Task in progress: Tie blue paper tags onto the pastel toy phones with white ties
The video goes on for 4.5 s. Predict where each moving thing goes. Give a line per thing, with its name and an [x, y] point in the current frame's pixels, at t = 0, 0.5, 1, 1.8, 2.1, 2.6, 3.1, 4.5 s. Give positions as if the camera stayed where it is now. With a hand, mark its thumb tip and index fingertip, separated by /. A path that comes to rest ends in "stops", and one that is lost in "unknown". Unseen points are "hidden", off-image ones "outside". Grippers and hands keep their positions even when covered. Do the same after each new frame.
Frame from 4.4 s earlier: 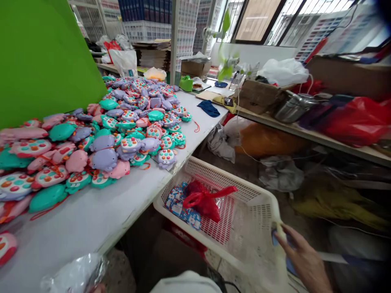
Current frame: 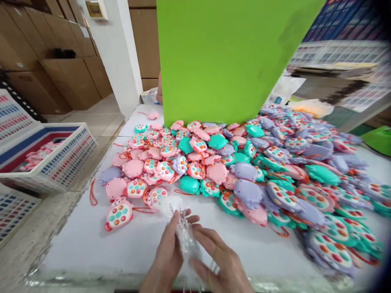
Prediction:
bundle of white ties: [186, 242] [237, 288] [276, 280] [223, 272] [221, 269] [223, 270] [224, 275] [203, 263]
clear plastic bag: [182, 228] [234, 264] [265, 261] [214, 252] [215, 251] [216, 247] [217, 247] [200, 248]
left hand: [178, 213]/[189, 214] [214, 239]/[221, 234] [243, 237]/[244, 230] [209, 238]/[215, 233] [212, 244]/[218, 242] [213, 238]/[210, 236] [211, 237]/[212, 240] [203, 257]/[209, 250]
right hand: [194, 260]/[188, 234] [249, 247]/[241, 258] [301, 278]/[280, 264] [227, 271]/[218, 268] [225, 260]/[213, 252] [221, 253]/[216, 240] [225, 252]/[231, 273] [205, 242]/[194, 235]

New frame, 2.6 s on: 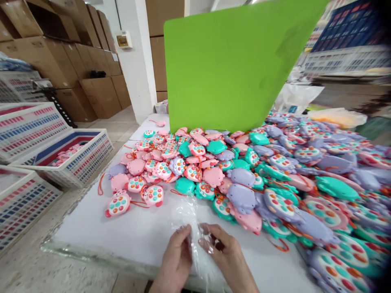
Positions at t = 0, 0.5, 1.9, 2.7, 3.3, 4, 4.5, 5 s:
bundle of white ties: [199, 256] [198, 261] [178, 244] [174, 224] [179, 220] [189, 223] [191, 226] [194, 227]
clear plastic bag: [195, 236] [196, 237] [178, 232] [174, 225] [179, 222] [189, 223] [191, 226] [193, 227]
left hand: [193, 227]/[192, 227] [193, 227]/[194, 231] [177, 237]/[183, 231] [157, 250]/[168, 234] [168, 240]/[173, 220] [180, 232]/[184, 233] [182, 231]/[189, 222] [183, 234]/[190, 229]
right hand: [199, 241]/[198, 231] [202, 241]/[206, 261] [185, 230]/[178, 224] [193, 217]/[188, 209] [196, 223]/[190, 216] [204, 232]/[198, 225] [204, 236]/[197, 234] [202, 222]/[199, 211]

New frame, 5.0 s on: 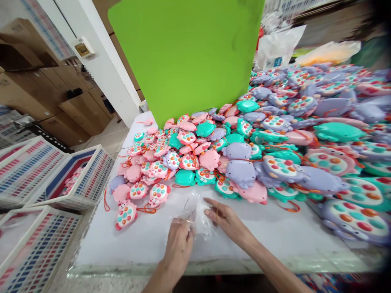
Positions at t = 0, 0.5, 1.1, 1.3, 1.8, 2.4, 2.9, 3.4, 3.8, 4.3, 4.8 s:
bundle of white ties: [200, 218] [198, 221] [194, 214] [190, 218] [193, 222] [196, 228] [196, 235] [201, 235] [201, 231] [199, 228] [202, 228]
clear plastic bag: [199, 218] [197, 222] [193, 214] [190, 217] [193, 221] [196, 223] [196, 227] [201, 228] [201, 223] [199, 218] [202, 220]
left hand: [191, 228]/[197, 221] [193, 228]/[197, 233] [193, 221]/[193, 221] [193, 218]/[193, 218] [194, 225]/[195, 228] [197, 223]/[193, 227] [198, 225]/[196, 225] [199, 229]/[197, 228] [202, 229]/[202, 222] [201, 222]/[198, 217] [204, 222]/[201, 220]
right hand: [206, 212]/[203, 201] [202, 210]/[195, 212] [194, 219]/[197, 226] [194, 218]/[194, 221] [197, 221]/[203, 225] [200, 221]/[203, 224] [200, 220]/[201, 222] [201, 222]/[204, 222] [203, 224]/[204, 220] [199, 227]/[199, 219] [200, 225]/[203, 225]

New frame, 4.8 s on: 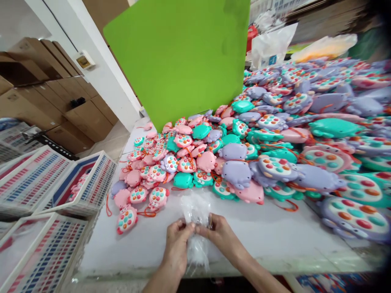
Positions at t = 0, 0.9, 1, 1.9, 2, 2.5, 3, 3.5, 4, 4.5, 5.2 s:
bundle of white ties: [197, 230] [200, 229] [199, 227] [196, 240] [197, 236] [189, 224] [191, 224] [188, 220] [191, 230] [191, 220] [174, 215]
clear plastic bag: [197, 222] [203, 224] [205, 227] [202, 240] [202, 237] [197, 221] [196, 236] [198, 226] [207, 234] [204, 229] [204, 218]
left hand: [198, 224]/[196, 222] [196, 234]/[196, 251] [198, 240]/[198, 258] [186, 228]/[187, 241] [186, 228]/[186, 242] [182, 216]/[181, 221] [191, 218]/[186, 230] [187, 216]/[186, 219] [190, 223]/[184, 225] [191, 212]/[190, 217] [177, 205]/[171, 218]
right hand: [195, 228]/[199, 227] [205, 221]/[206, 221] [206, 220]/[207, 220] [201, 214]/[201, 208] [202, 212]/[203, 207] [205, 211]/[206, 189] [196, 225]/[194, 218] [200, 211]/[190, 205] [201, 208]/[195, 210] [198, 220]/[195, 192] [212, 209]/[206, 210]

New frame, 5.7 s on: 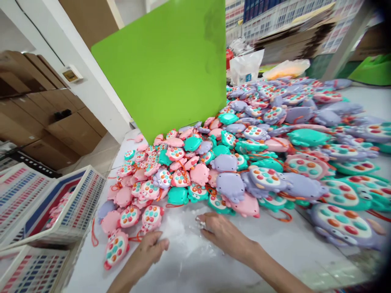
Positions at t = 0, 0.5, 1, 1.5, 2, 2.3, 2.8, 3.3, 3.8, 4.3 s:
bundle of white ties: [164, 239] [167, 232] [172, 235] [173, 232] [177, 231] [178, 231] [178, 224] [181, 221] [181, 218] [184, 219]
clear plastic bag: [199, 243] [204, 245] [208, 248] [207, 247] [208, 248] [208, 248] [210, 244] [211, 243] stops
left hand: [169, 237]/[162, 248] [175, 231]/[166, 240] [178, 230]/[179, 239] [179, 226]/[180, 239] [187, 234]/[182, 243] [187, 234]/[183, 241] [188, 223]/[184, 234] [190, 225]/[189, 230] [190, 223]/[189, 228] [191, 226]/[187, 232]
right hand: [205, 230]/[200, 229] [202, 229]/[196, 221] [193, 229]/[189, 230] [197, 222]/[195, 229] [199, 222]/[200, 228] [199, 224]/[197, 230] [200, 226]/[198, 232] [201, 227]/[197, 231] [200, 228]/[198, 235] [201, 228]/[199, 233]

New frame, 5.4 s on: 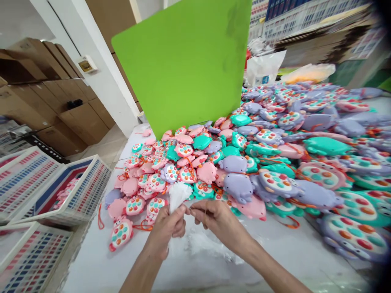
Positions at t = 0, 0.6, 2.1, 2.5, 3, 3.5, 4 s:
bundle of white ties: [177, 201] [158, 204] [165, 221] [147, 207] [175, 237] [188, 249] [185, 242]
left hand: [187, 205]/[189, 216] [173, 209]/[173, 206] [174, 232]/[175, 242] [161, 215]/[165, 219] [188, 248]/[183, 248] [200, 265]/[191, 266] [194, 253]/[188, 266]
right hand: [191, 211]/[189, 221] [197, 214]/[199, 229] [209, 223]/[220, 244] [212, 243]/[223, 266] [200, 220]/[191, 205] [195, 209]/[180, 219] [198, 207]/[188, 197]

